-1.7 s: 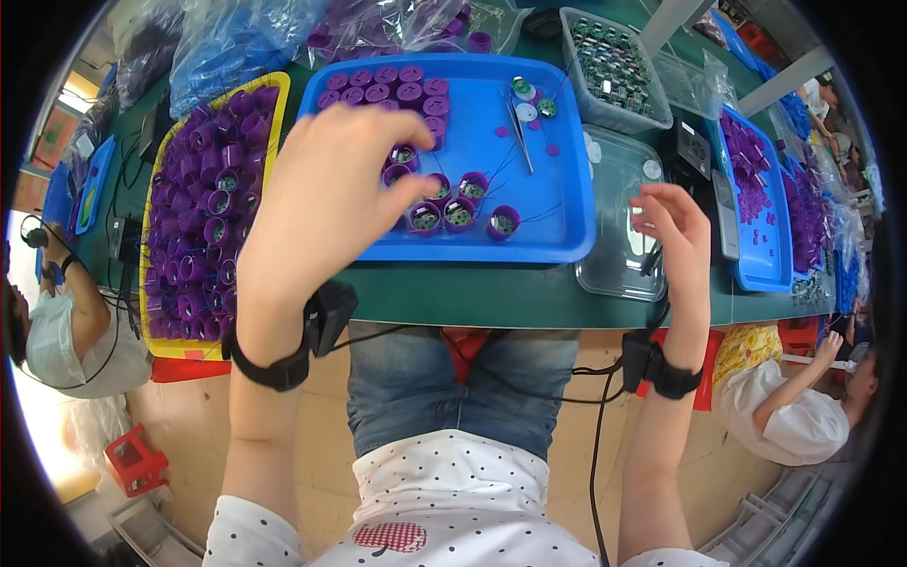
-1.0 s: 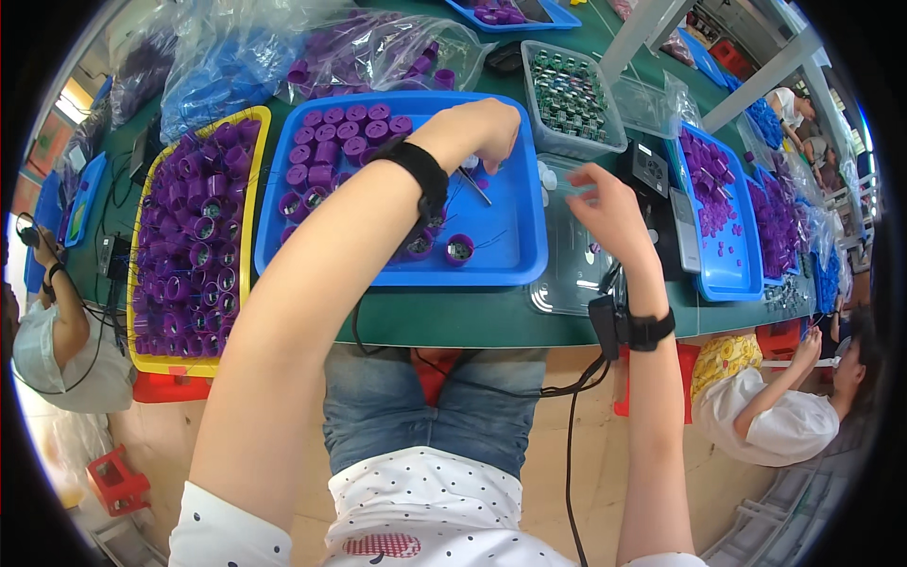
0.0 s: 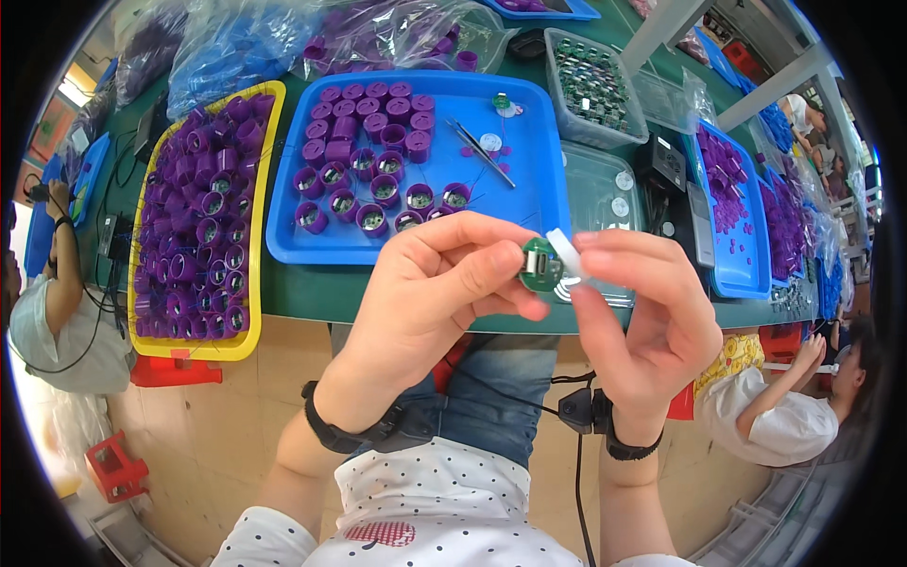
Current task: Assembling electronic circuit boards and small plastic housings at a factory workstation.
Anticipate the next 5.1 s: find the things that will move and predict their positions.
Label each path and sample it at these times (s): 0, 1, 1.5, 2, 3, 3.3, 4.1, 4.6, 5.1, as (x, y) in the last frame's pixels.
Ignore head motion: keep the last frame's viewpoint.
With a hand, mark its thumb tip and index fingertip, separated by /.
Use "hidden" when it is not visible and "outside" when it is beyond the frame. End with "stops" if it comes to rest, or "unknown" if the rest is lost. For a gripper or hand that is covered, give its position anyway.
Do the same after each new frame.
round green circuit board: (539, 265) (515, 265) (524, 297) (522, 298) (363, 257) (454, 99) (587, 175) (539, 319) (484, 301)
white plastic disc: (564, 252) (528, 279) (559, 305) (493, 288) (382, 259) (456, 108) (592, 194) (516, 325) hidden
purple cylindrical housing: (417, 145) (417, 145) (417, 145) (417, 145) (417, 145) (417, 145) (456, 96) (493, 305) (471, 298)
left hand: (499, 250)/(530, 240) (485, 268)/(496, 247) (499, 299)/(507, 276) (501, 304)/(509, 282) (357, 278)/(353, 223) (297, 177)/(292, 165) (445, 105)/(442, 87) (445, 284)/(510, 253) (423, 289)/(474, 251)
right hand: (579, 280)/(594, 253) (543, 303)/(551, 278) (561, 326)/(560, 305) (548, 320)/(528, 304) (402, 259)/(404, 237) (472, 107)/(478, 98) (599, 216)/(608, 188) (559, 342)/(571, 334) (519, 356)/(511, 313)

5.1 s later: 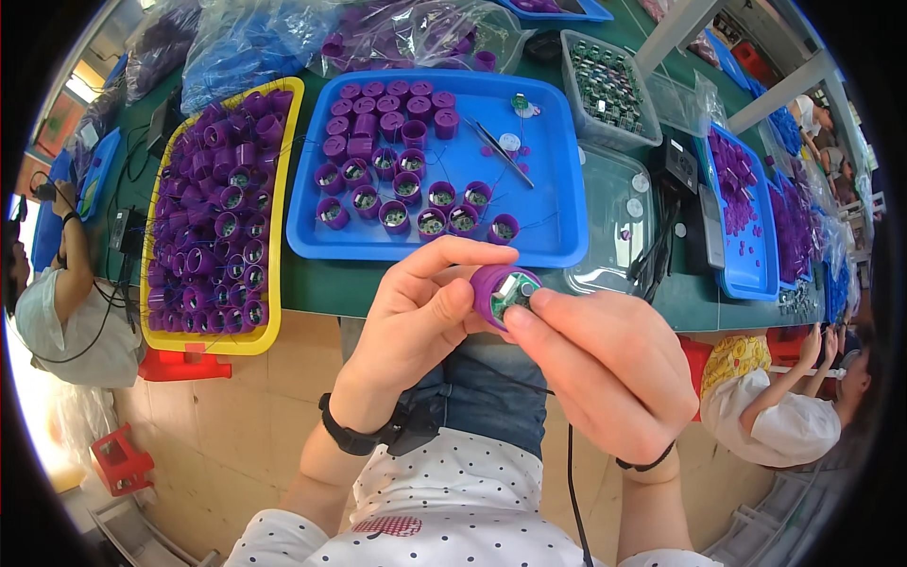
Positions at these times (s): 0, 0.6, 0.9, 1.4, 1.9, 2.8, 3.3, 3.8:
purple cylindrical housing: (499, 293) (505, 311) (552, 279) (586, 321) (513, 299) (515, 287) (504, 282) (626, 206)
left hand: (454, 284)/(501, 249) (480, 312)/(504, 257) (560, 328)/(542, 229) (578, 335)/(579, 265) (492, 320)/(519, 267) (487, 299)/(514, 259) (482, 296)/(499, 254) outside
right hand: (545, 349)/(542, 307) (538, 338)/(532, 316) (582, 302)/(559, 268) (607, 332)/(582, 315) (539, 378)/(538, 311) (508, 284)/(492, 256) (500, 265)/(479, 246) (626, 207)/(604, 180)

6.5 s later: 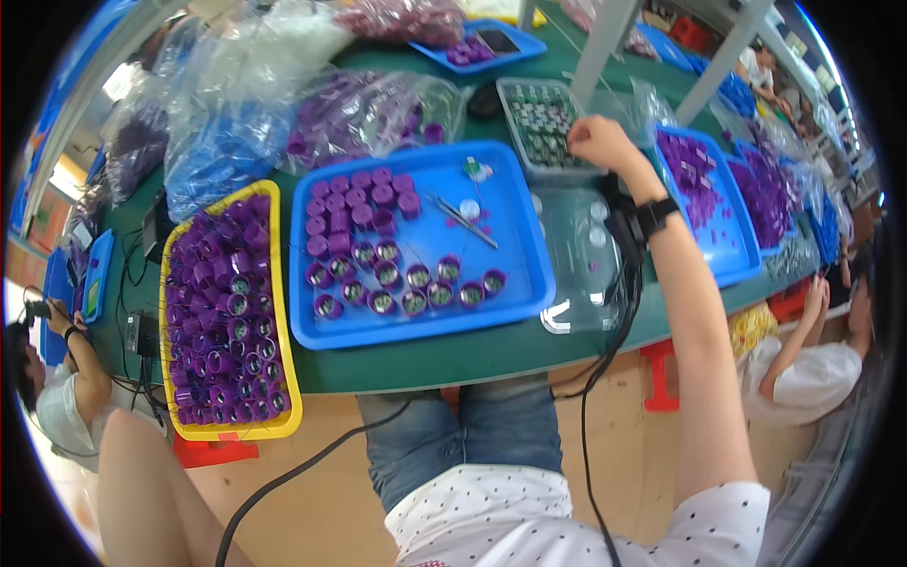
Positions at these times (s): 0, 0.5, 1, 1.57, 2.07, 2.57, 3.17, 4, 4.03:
strip of green circuit boards: hidden (576, 122) (589, 54) (494, 253) (468, 262) (473, 272) (443, 255) (435, 248) (433, 246)
right hand: (572, 150)/(571, 140) (577, 116)/(585, 107) (608, 81)/(612, 73) (530, 255)/(518, 227) (514, 250)/(505, 248) (519, 254)/(503, 281) (508, 208)/(531, 224) (511, 214)/(500, 232) (507, 212)/(496, 228)

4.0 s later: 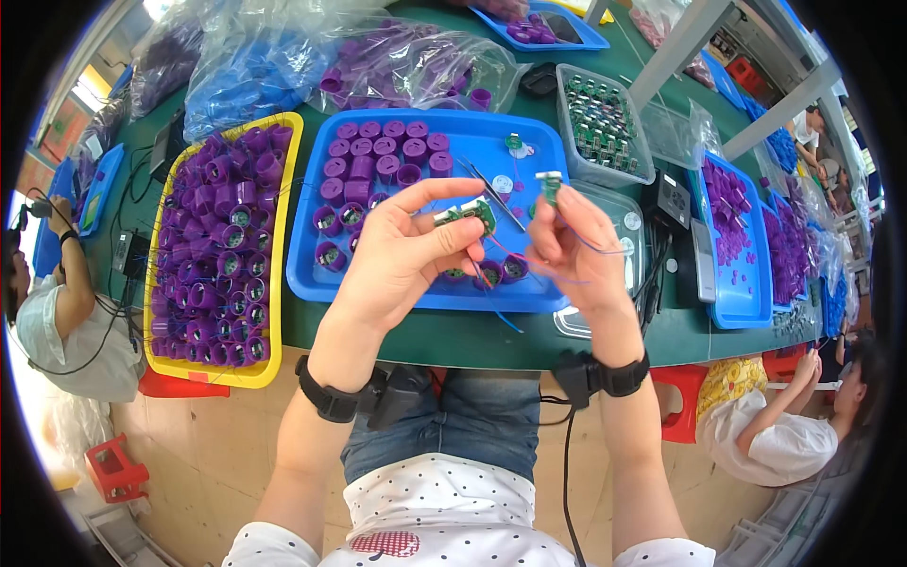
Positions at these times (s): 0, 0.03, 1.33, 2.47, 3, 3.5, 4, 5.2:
strip of green circuit boards: (465, 215) (462, 212) (520, 204) hidden hidden hidden hidden hidden
bunch of wired purple housings: (346, 230) (346, 230) (346, 230) (346, 230) (386, 223) (157, 215) (163, 220) hidden
bunch of wired purple housings: (482, 272) (482, 272) (482, 272) (482, 272) (451, 260) (318, 178) (227, 203) hidden
left hand: (474, 226)/(485, 189) (470, 221)/(479, 184) (497, 204)/(515, 186) (361, 286)/(283, 175) (411, 202)/(387, 206) (154, 117)/(156, 147) (160, 188)/(165, 191) (530, 203)/(525, 184)
right hand: (554, 199)/(537, 215) (549, 195)/(533, 209) (568, 181)/(534, 213) (535, 294)/(552, 231) (463, 222)/(480, 232) (297, 96)/(326, 107) (167, 165)/(196, 149) (724, 516)/(781, 474)

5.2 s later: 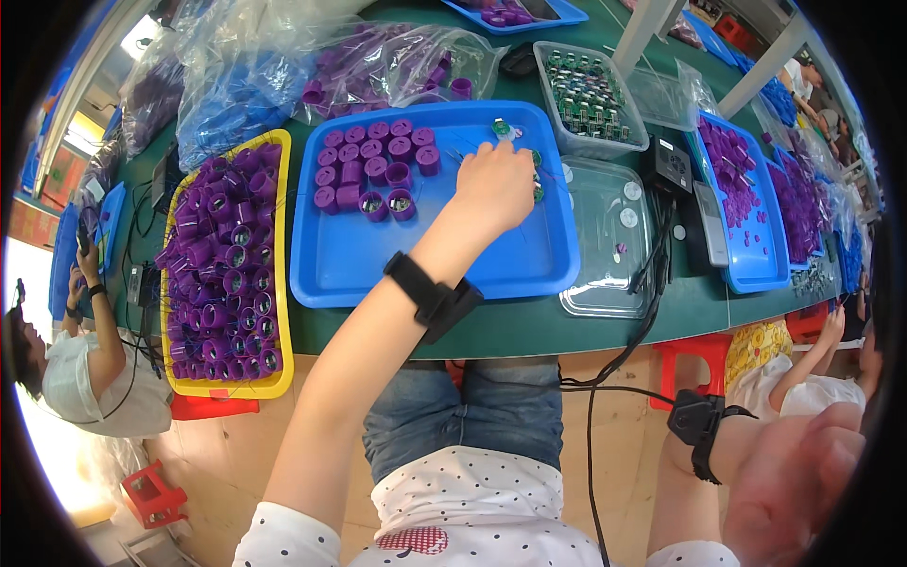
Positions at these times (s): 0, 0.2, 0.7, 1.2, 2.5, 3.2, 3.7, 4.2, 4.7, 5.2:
metal tweezers: hidden hidden (462, 158) (439, 187) stops
strip of green circuit boards: hidden hidden (596, 131) (599, 128) (599, 89) (603, 80) (612, 88) (512, 230) (508, 250) (489, 245)
left hand: (525, 186)/(518, 168) (512, 200)/(505, 194) (490, 201)/(489, 184) (509, 206)/(507, 195) (519, 228)/(516, 217) (544, 227)/(536, 211) (563, 125)/(546, 99) (512, 226)/(508, 206) (491, 244)/(503, 241) (482, 240)/(489, 238)
right hand: (743, 500)/(802, 451) (717, 235)/(728, 208) (625, 124)/(627, 115) (608, 131)/(626, 115) (613, 63)/(624, 50) (626, 64)/(606, 53) (658, 84)/(655, 41) (576, 189)/(564, 194) (560, 201)/(538, 230) (526, 217)/(520, 232)

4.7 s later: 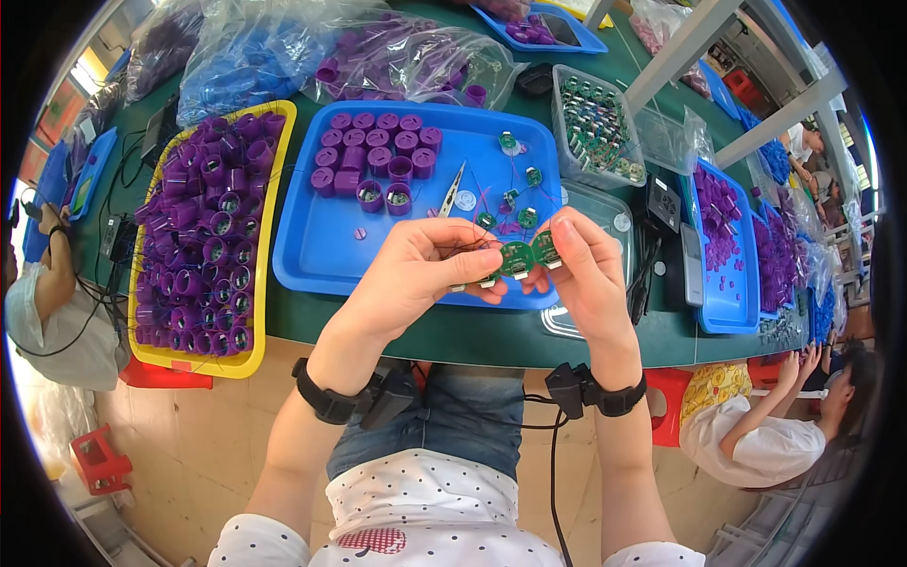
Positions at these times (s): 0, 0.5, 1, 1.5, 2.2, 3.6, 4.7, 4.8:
strip of green circuit boards: (507, 261) (487, 253) (465, 240) (467, 232) (457, 228) hidden hidden hidden
strip of green circuit boards: hidden hidden hidden hidden hidden (614, 160) (464, 246) (458, 247)
left hand: (492, 253)/(502, 252) (483, 247)/(487, 246) (479, 231)/(470, 231) (470, 243)/(473, 208) (463, 219)/(432, 173) (498, 234)/(489, 205) (467, 247)/(474, 239) (461, 245)/(465, 240)
right hand: (566, 222)/(539, 247) (528, 232)/(519, 245) (517, 226)/(514, 218) (498, 229)/(494, 221) (500, 214)/(504, 202) (640, 154)/(656, 155) (517, 243)/(514, 224) (509, 243)/(506, 230)

